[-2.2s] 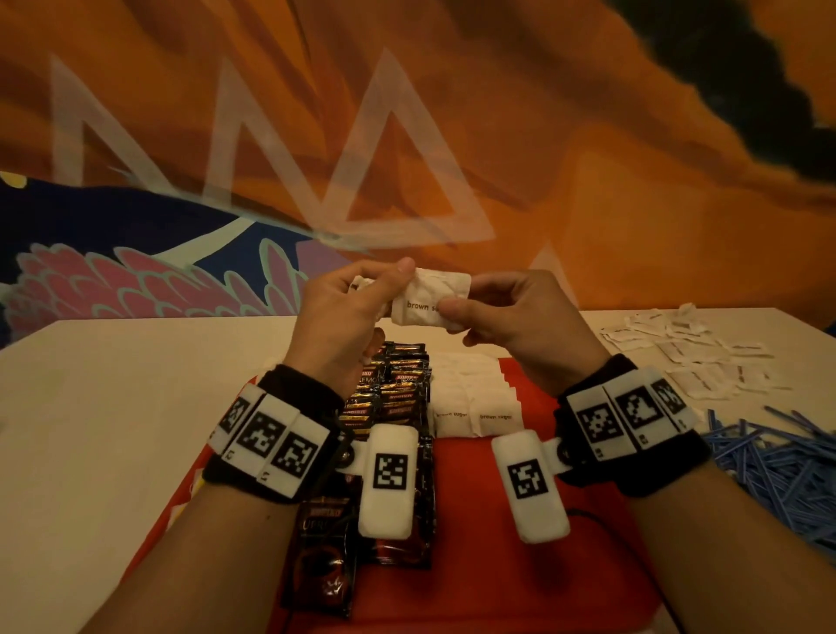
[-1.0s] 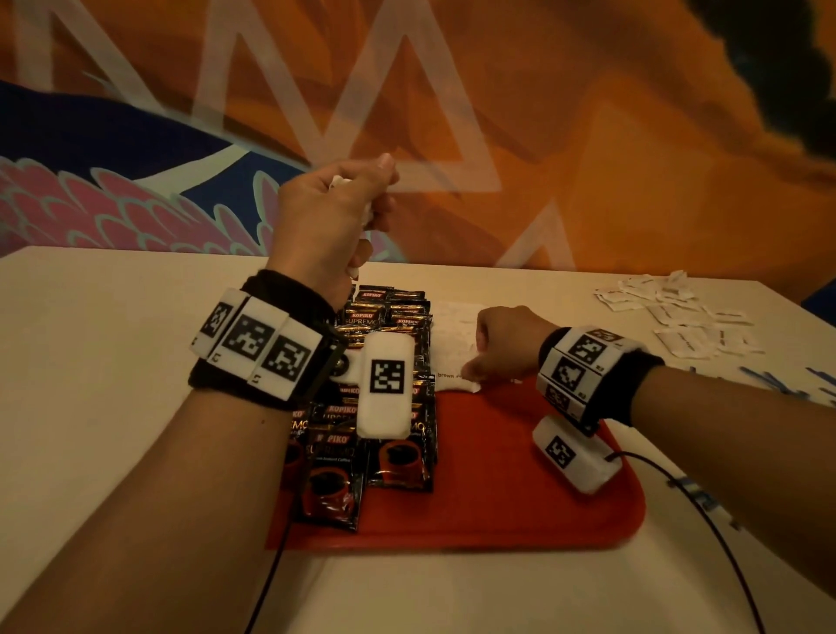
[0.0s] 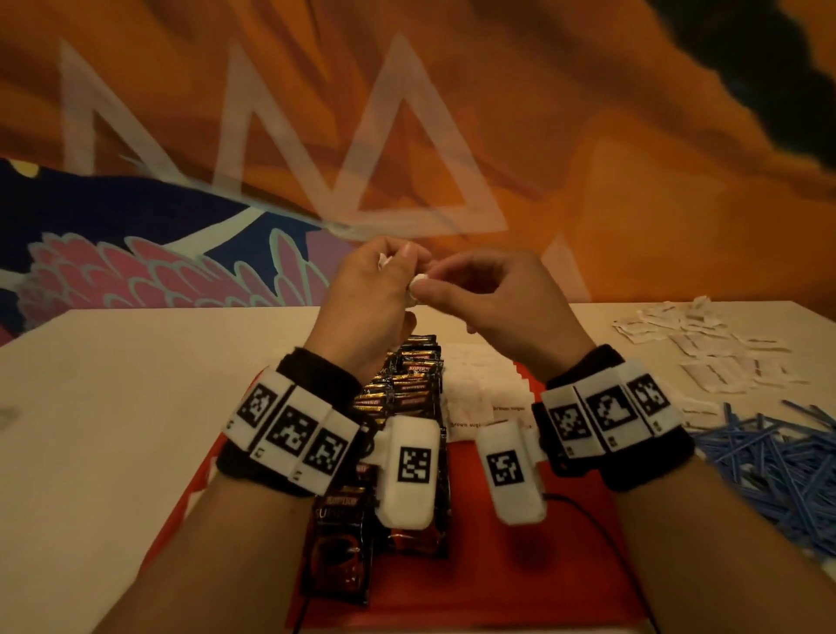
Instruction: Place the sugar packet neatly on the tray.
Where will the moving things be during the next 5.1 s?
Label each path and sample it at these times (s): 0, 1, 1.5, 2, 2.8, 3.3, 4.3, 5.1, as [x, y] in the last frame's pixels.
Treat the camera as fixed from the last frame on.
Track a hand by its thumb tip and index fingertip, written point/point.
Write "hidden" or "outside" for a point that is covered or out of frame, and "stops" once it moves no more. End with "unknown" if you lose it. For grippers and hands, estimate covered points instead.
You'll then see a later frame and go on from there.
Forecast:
white brown-sugar packet: [417, 284] [453, 269] [449, 257] [460, 271] [502, 381] [510, 422] stops
small bunch of white sugar packets: [385, 263] [385, 268] [374, 259] [394, 265] [365, 250] [344, 237] [411, 289] hidden
left hand: [409, 246]/[430, 262] [442, 250]/[444, 262] [416, 230]/[426, 233] [431, 237]/[442, 255] [406, 203]/[413, 248] [389, 189]/[399, 232] [380, 190]/[452, 265] [483, 273]/[475, 260]
right hand: [419, 285]/[422, 282] [460, 280]/[460, 268] [465, 268]/[470, 272] [445, 282]/[450, 265] [505, 384]/[524, 386] [510, 423]/[536, 418] [436, 287]/[445, 283] [485, 267]/[494, 267]

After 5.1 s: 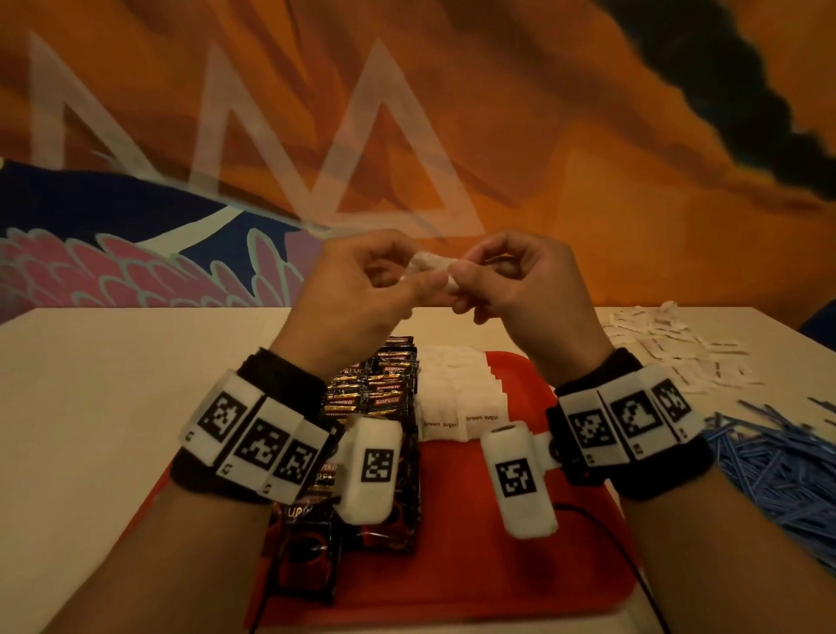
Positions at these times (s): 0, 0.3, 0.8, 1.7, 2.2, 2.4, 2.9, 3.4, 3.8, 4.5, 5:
white brown-sugar packet: [434, 269] [439, 267] [439, 262] [432, 317] [444, 441] stops
white brown-sugar packet: hidden hidden hidden hidden hidden hidden hidden [399, 255] [412, 257] [429, 251] [444, 252]
left hand: [450, 273]/[444, 261] [429, 255]/[440, 252] [422, 241]/[425, 234] [379, 217]/[381, 226] [328, 180]/[331, 191] [341, 185]/[344, 196] [363, 193]/[364, 211] [380, 266]/[395, 203] [398, 261]/[412, 207] [418, 228]/[406, 204] [432, 225]/[423, 213]
right hand: [454, 268]/[463, 268] [439, 274]/[445, 260] [458, 239]/[464, 236] [447, 325]/[455, 323] [448, 431]/[465, 431] [445, 432]/[467, 422] [413, 339]/[442, 317] [388, 283]/[415, 264] [394, 283]/[411, 272] [427, 258]/[435, 254] [443, 240]/[445, 217]

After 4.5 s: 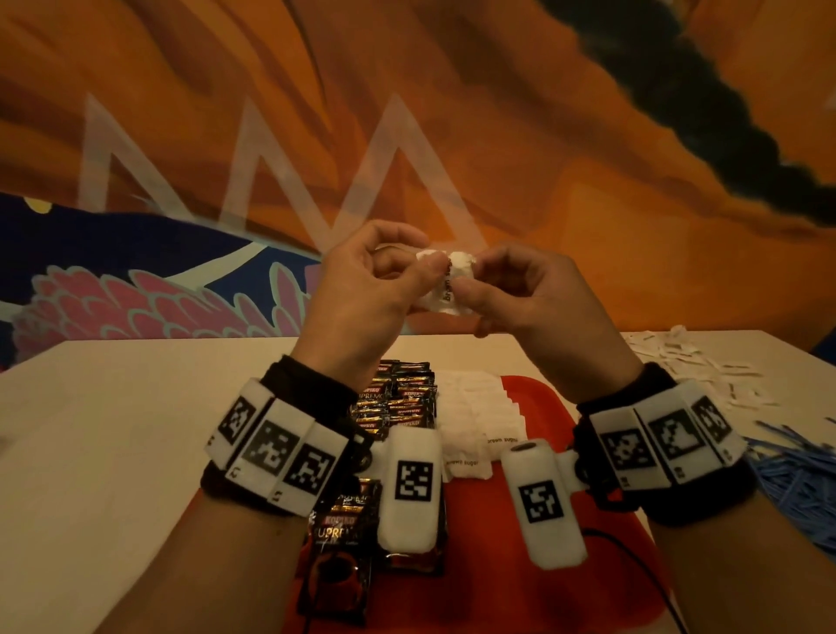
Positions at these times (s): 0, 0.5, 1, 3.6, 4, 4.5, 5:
white brown-sugar packet: [445, 280] [462, 281] [472, 290] [507, 451] stops
handful of white sugar packets: hidden hidden hidden [674, 425] [655, 424] [644, 396] [663, 343]
left hand: [446, 257]/[433, 236] [458, 255]/[448, 244] [461, 280]/[460, 271] unknown
right hand: [453, 284]/[459, 280] [470, 267]/[469, 247] [496, 245]/[485, 259] [653, 403]/[667, 378] [660, 442]/[626, 400] [637, 410]/[631, 379] [660, 350]/[659, 335]

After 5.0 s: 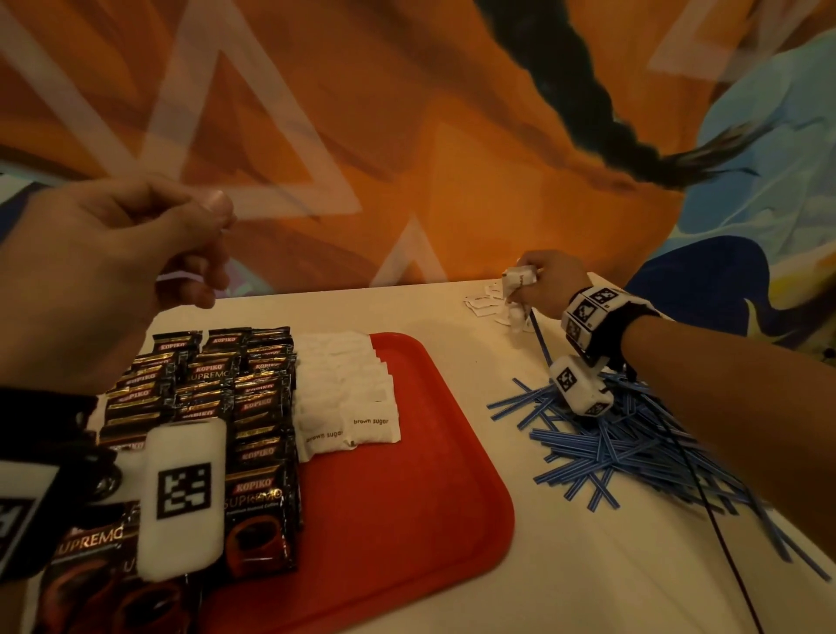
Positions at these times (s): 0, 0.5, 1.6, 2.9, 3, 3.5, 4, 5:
handful of white sugar packets: [517, 290] [523, 300] [265, 297] [233, 270] [243, 287] [204, 249] [177, 248] [177, 274]
white brown-sugar packet: hidden hidden hidden hidden hidden [267, 233] [271, 237] [275, 313]
blue stirrer stick: [539, 337] [542, 342] hidden [534, 358] stops
left hand: [212, 198]/[231, 218] [231, 209]/[252, 227] [246, 195]/[322, 247] [251, 211]/[282, 248] [253, 202]/[300, 261] [269, 239]/[285, 248] [243, 218]/[247, 216] [218, 212]/[229, 231]
right hand: [514, 297]/[514, 283] [510, 313]/[519, 296] [261, 284]/[236, 262] [265, 247]/[267, 229] [256, 251]/[260, 244] [286, 222]/[303, 226] [289, 231]/[298, 223] [303, 319]/[315, 325]

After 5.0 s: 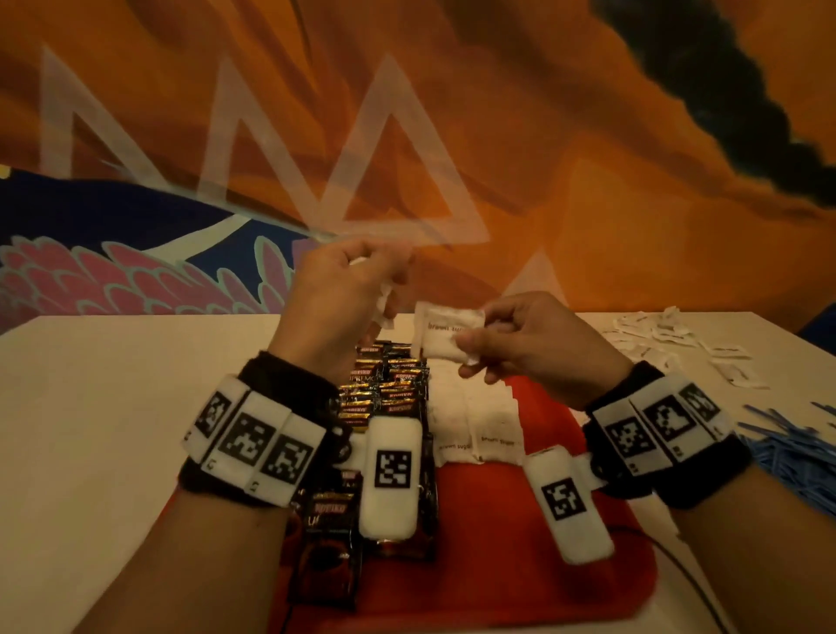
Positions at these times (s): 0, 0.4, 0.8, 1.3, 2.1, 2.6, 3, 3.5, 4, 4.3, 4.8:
handful of white sugar packets: [378, 295] [358, 279] [355, 282] [366, 280] [375, 291] [370, 275] [367, 270] [373, 267] [411, 282] [383, 260] [380, 259]
white brown-sugar packet: [448, 332] [470, 456] [460, 459] stops
white brown-sugar packet: hidden hidden hidden hidden [398, 270] [433, 286] [441, 269] [443, 269] [484, 285] [498, 424] [506, 463]
left hand: [408, 247]/[413, 263] [376, 220]/[386, 233] [377, 223]/[385, 236] [387, 238]/[399, 244] [376, 259]/[414, 228] [421, 263]/[420, 273] [407, 241]/[418, 255] [429, 241]/[418, 239] [453, 277]/[469, 245] [423, 253]/[434, 222] [419, 254]/[429, 227]
right hand: [457, 339]/[464, 345] [480, 452]/[489, 448] [462, 459]/[487, 429] [460, 461]/[448, 438] [403, 290]/[400, 282] [455, 266]/[460, 260] [431, 282]/[435, 260] [444, 267]/[445, 257] [498, 270]/[498, 275] [505, 415]/[511, 415] [504, 448]/[523, 420]

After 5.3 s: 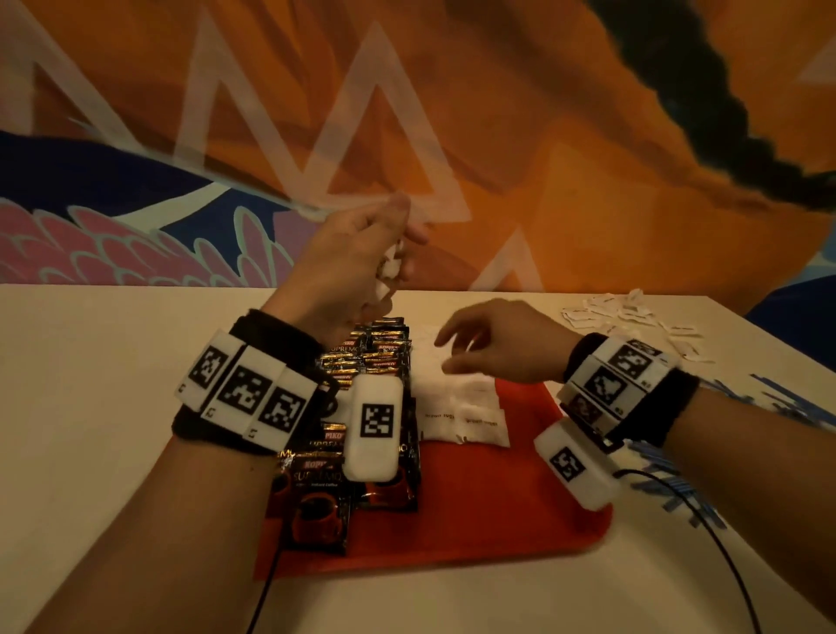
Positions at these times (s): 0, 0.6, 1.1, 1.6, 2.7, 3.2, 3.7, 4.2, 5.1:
handful of white sugar packets: [389, 268] [389, 269] [365, 251] [368, 246] [370, 248] [369, 273] [358, 342] [346, 421] hidden
white brown-sugar packet: hidden hidden [427, 226] [439, 238] [441, 251] [447, 322] [448, 432] [449, 446] [449, 446]
left hand: [402, 192]/[424, 237] [405, 190]/[421, 232] [419, 222]/[423, 237] [423, 243]/[426, 227] [422, 241]/[424, 243] [413, 250]/[412, 281] [376, 315]/[380, 328] [319, 330]/[375, 368] [391, 381]/[397, 369]
right hand: [438, 366]/[434, 346] [406, 247]/[408, 249] [455, 228]/[460, 233] [438, 235]/[433, 227] [451, 224]/[449, 234] [457, 325]/[462, 327] [458, 426]/[466, 421] [438, 389]/[465, 382] [427, 370]/[443, 367]

